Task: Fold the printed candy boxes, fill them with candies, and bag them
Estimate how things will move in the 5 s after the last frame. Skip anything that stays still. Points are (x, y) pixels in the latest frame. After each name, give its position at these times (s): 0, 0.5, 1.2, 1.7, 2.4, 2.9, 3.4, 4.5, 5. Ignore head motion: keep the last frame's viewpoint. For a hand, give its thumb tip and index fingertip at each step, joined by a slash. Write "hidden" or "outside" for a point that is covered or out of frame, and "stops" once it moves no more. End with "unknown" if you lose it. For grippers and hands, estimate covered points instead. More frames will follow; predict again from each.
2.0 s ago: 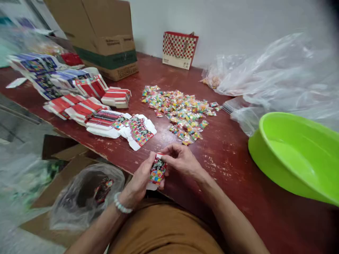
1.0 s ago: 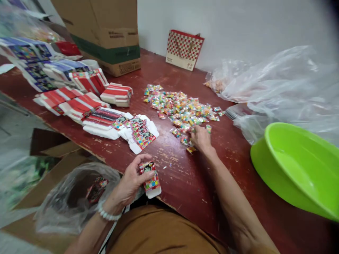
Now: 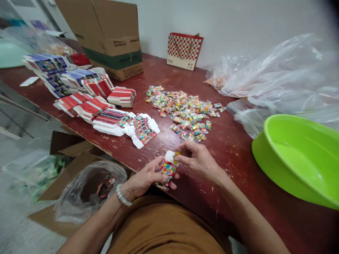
colorful printed candy box: (166, 171) (161, 172) (156, 171) (156, 172) (151, 172) (84, 181) hidden hidden hidden
colorful printed candy box: hidden hidden hidden hidden hidden (145, 135) (144, 135) (156, 164) (163, 158)
left hand: (172, 179)/(175, 164) (165, 155)/(171, 162) (153, 146)/(168, 151) (155, 148)/(173, 158) (157, 155)/(164, 153) (85, 172)/(87, 171) (115, 146)/(113, 138) (167, 163)/(167, 164) (164, 160)/(157, 144)
right hand: (175, 158)/(174, 153) (172, 159)/(168, 161) (164, 159)/(161, 162) (161, 158)/(157, 157) (158, 164)/(153, 164) (152, 134)/(158, 129) (155, 132)/(158, 133) (162, 155)/(160, 157) (166, 151)/(168, 144)

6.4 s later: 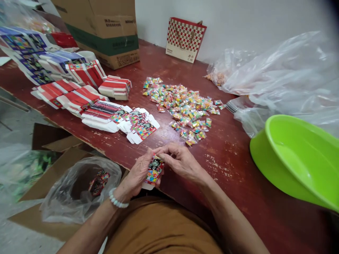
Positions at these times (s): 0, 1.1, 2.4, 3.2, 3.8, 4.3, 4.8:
colorful printed candy box: (155, 171) (152, 160) (157, 169) (154, 173) (99, 172) (83, 187) hidden
colorful printed candy box: hidden hidden hidden (143, 131) (143, 131) (142, 130) (144, 170)
small wrapped candy packet: (191, 142) (171, 149) hidden hidden hidden hidden hidden
left hand: (153, 148)/(165, 152) (152, 162)/(146, 154) (163, 151)/(164, 153) (158, 149)/(168, 147) (96, 157)/(104, 150) (70, 165)/(68, 160) (144, 175)/(162, 173)
right hand: (159, 156)/(154, 159) (171, 149)/(174, 146) (162, 155)/(162, 155) (160, 160)/(160, 162) (145, 141)/(149, 130) (149, 127)/(157, 125) (151, 147)/(152, 147)

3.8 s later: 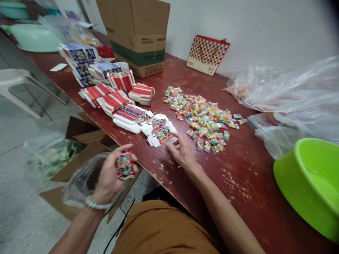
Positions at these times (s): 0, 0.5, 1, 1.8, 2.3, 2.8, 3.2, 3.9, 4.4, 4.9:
colorful printed candy box: (124, 166) (106, 177) hidden hidden hidden hidden hidden hidden hidden hidden
colorful printed candy box: (164, 135) (161, 133) (168, 171) (183, 166) (180, 177) (176, 175) (173, 173) (167, 201) (165, 178) (172, 180)
small wrapped candy packet: hidden hidden hidden hidden hidden hidden hidden (198, 141) (183, 159) hidden
left hand: (125, 153)/(130, 147) (100, 156)/(98, 151) (170, 176)/(182, 178) (187, 168)/(175, 146) (184, 163)/(180, 159) (178, 154)/(187, 162) (178, 154)/(184, 154) (167, 200)/(167, 188) (170, 183)/(172, 173) (175, 163)/(180, 167)
right hand: (165, 144)/(169, 134) (168, 131)/(175, 131) (176, 151)/(175, 151) (186, 158)/(190, 148) (184, 162)/(185, 157) (181, 162)/(178, 162) (180, 160)/(180, 164) (197, 142)/(200, 139) (186, 154)/(189, 154) (186, 162)/(183, 157)

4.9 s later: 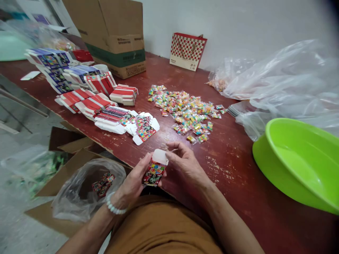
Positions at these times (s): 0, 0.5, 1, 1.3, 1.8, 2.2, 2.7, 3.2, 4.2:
colorful printed candy box: (154, 173) (154, 175) (155, 174) (153, 174) (124, 171) hidden hidden hidden hidden
colorful printed candy box: hidden hidden hidden hidden (145, 133) (145, 133) (142, 135) (151, 137) (153, 160)
left hand: (155, 156)/(163, 160) (155, 150)/(169, 153) (154, 149)/(168, 151) (154, 152)/(167, 153) (124, 158)/(132, 151) (119, 151)/(116, 145) (137, 142)/(135, 147) (144, 147)/(140, 145) (166, 161)/(164, 163)
right hand: (166, 154)/(165, 150) (162, 160)/(157, 164) (158, 161)/(162, 165) (156, 162)/(161, 166) (148, 147)/(148, 146) (147, 134)/(155, 129) (149, 134)/(157, 128) (162, 132)/(163, 136) (158, 152)/(158, 150)

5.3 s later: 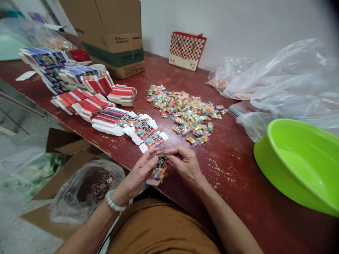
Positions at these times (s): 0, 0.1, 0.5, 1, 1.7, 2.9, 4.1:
colorful printed candy box: (158, 170) (157, 174) (158, 167) (155, 171) (158, 167) (169, 178) (163, 177)
small wrapped candy packet: (192, 141) (192, 141) (192, 141) (192, 141) (191, 141) (177, 163) hidden
left hand: (161, 157)/(162, 152) (159, 155)/(166, 157) (158, 150)/(167, 153) (160, 154)/(167, 150) (163, 159)/(162, 155) (175, 180)/(174, 170) (170, 160)/(171, 160)
right hand: (165, 156)/(163, 155) (164, 158)/(161, 158) (162, 154)/(161, 154) (161, 156)/(164, 160) (191, 141)/(194, 141) (178, 159)/(175, 146) (170, 164)/(167, 155)

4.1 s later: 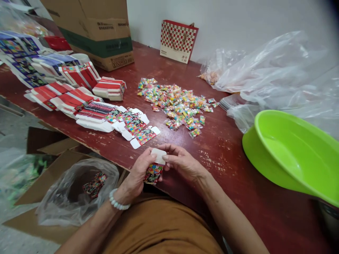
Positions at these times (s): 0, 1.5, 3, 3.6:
colorful printed candy box: (154, 171) (149, 171) (146, 170) (115, 170)
left hand: (161, 153)/(163, 154) (155, 148)/(165, 150) (142, 145)/(159, 148) (115, 152)/(123, 148)
right hand: (160, 158)/(158, 149) (152, 157)/(153, 160) (150, 161)/(145, 164) (152, 142)/(152, 132)

